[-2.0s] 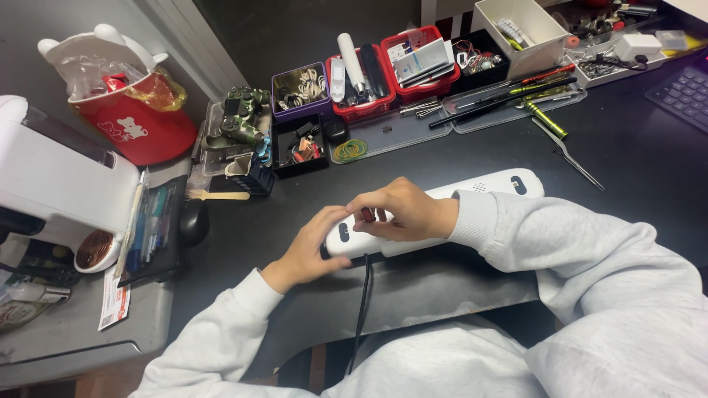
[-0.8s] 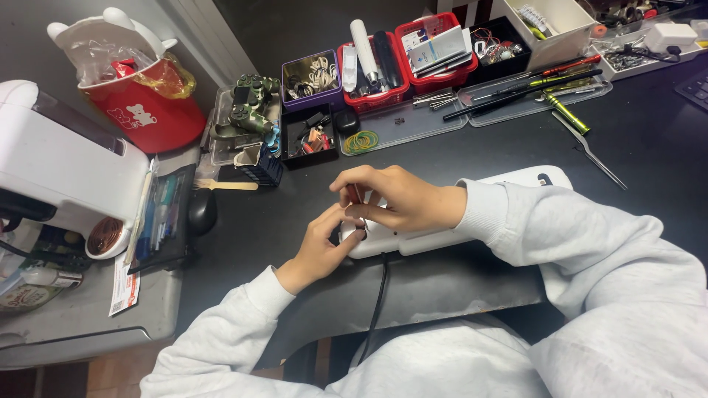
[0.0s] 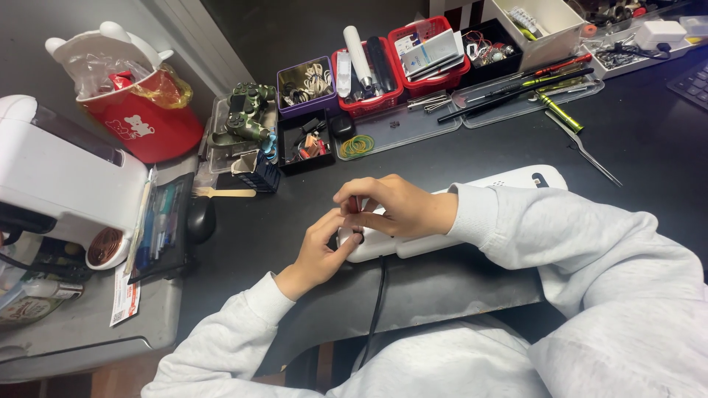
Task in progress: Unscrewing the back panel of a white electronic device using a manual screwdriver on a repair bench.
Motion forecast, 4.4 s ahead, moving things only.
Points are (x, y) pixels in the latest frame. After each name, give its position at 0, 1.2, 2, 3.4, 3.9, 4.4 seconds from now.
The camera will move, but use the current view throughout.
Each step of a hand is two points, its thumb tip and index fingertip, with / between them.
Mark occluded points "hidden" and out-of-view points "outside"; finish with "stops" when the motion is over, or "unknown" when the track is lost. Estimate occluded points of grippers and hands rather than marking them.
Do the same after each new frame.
left hand: (359, 232)/(361, 230) (380, 261)/(367, 211) (378, 258)/(369, 217) (375, 260)/(367, 216) (375, 259)/(368, 213) (380, 264)/(364, 208)
right hand: (350, 216)/(338, 198) (350, 221)/(330, 199) (348, 218)/(332, 201) (348, 213)/(322, 202) (346, 214)/(318, 198) (343, 224)/(327, 201)

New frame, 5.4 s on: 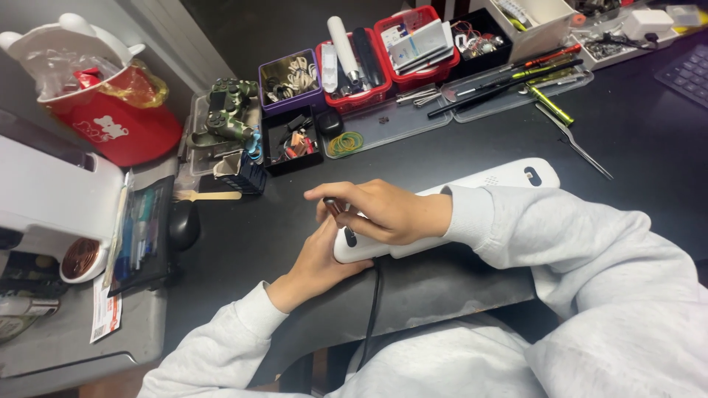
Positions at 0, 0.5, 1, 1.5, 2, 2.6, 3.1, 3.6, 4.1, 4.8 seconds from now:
left hand: (370, 263)/(355, 207) (366, 264)/(354, 220) (370, 260)/(357, 218) (370, 261)/(356, 219) (371, 261)/(357, 220) (372, 261)/(358, 214) (369, 262)/(355, 216) (372, 261)/(358, 216) (365, 254)/(354, 215) (348, 233)/(354, 230)
right hand: (340, 215)/(309, 192) (342, 215)/(318, 196) (334, 221)/(309, 197) (343, 215)/(311, 187) (336, 227)/(318, 201) (337, 213)/(311, 180) (342, 209)/(321, 184) (334, 225)/(315, 209) (344, 218)/(313, 188) (337, 227)/(317, 207)

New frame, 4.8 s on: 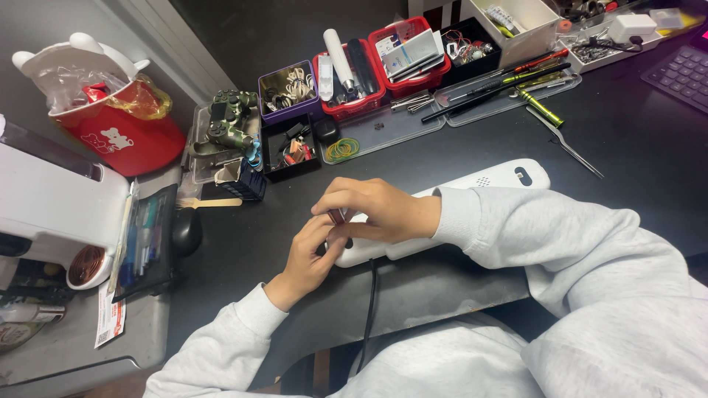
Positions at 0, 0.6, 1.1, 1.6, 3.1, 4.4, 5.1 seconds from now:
right hand: (332, 229)/(312, 210) (333, 223)/(308, 189) (339, 220)/(312, 195) (334, 227)/(316, 206) (336, 227)/(318, 209) (340, 224)/(322, 207) (337, 222)/(316, 206)

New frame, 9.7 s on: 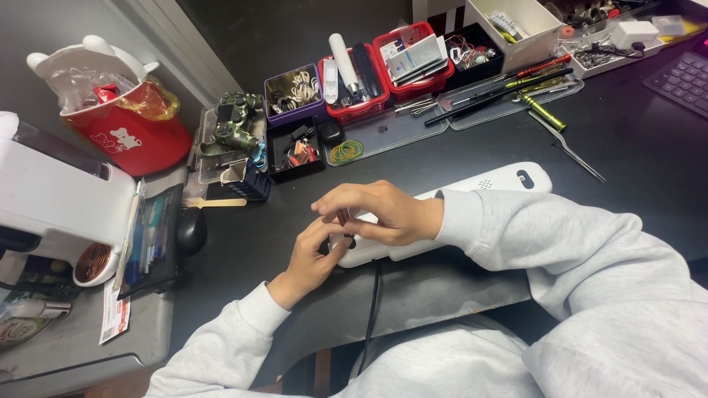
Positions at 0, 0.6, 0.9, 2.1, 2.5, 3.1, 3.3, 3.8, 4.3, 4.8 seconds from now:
red-handled screwdriver: (344, 220) (344, 220) (348, 222) (349, 216) (351, 214) (351, 233) (353, 224) (362, 221) (373, 205) (405, 106)
left hand: (351, 237)/(354, 231) (352, 235)/(354, 230) (350, 237)/(353, 231) (350, 236)/(351, 232) (349, 236)/(350, 234) (336, 228)/(342, 233) (334, 228)/(339, 232) (334, 229)/(336, 233) (343, 237)/(337, 226) (369, 268)/(354, 217)
right hand: (343, 222)/(319, 210) (344, 222)/(320, 211) (350, 218)/(325, 213) (347, 216)/(327, 205) (349, 214)/(330, 202) (340, 237)/(327, 230) (342, 235)/(336, 222) (346, 233)/(339, 224) (349, 222)/(341, 217) (382, 118)/(377, 112)

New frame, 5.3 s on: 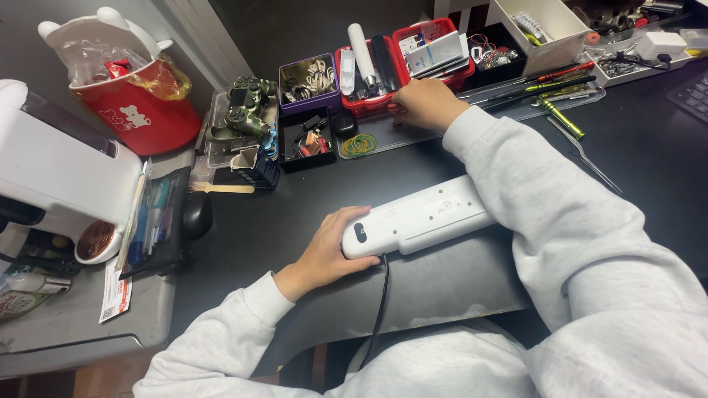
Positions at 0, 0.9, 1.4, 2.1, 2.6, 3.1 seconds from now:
white oblong electronic device: (450, 210) (447, 210) (406, 216) stops
red-handled screwdriver: (420, 106) (421, 96) (453, 155) (459, 149) stops
left hand: (378, 262)/(366, 211) (372, 263)/(367, 206) (326, 261)/(330, 204) stops
right hand: (401, 119)/(397, 105) (397, 100)/(398, 95) (444, 159)/(429, 151) (509, 158)/(492, 149) (567, 344)/(550, 320) (527, 319)/(515, 316)

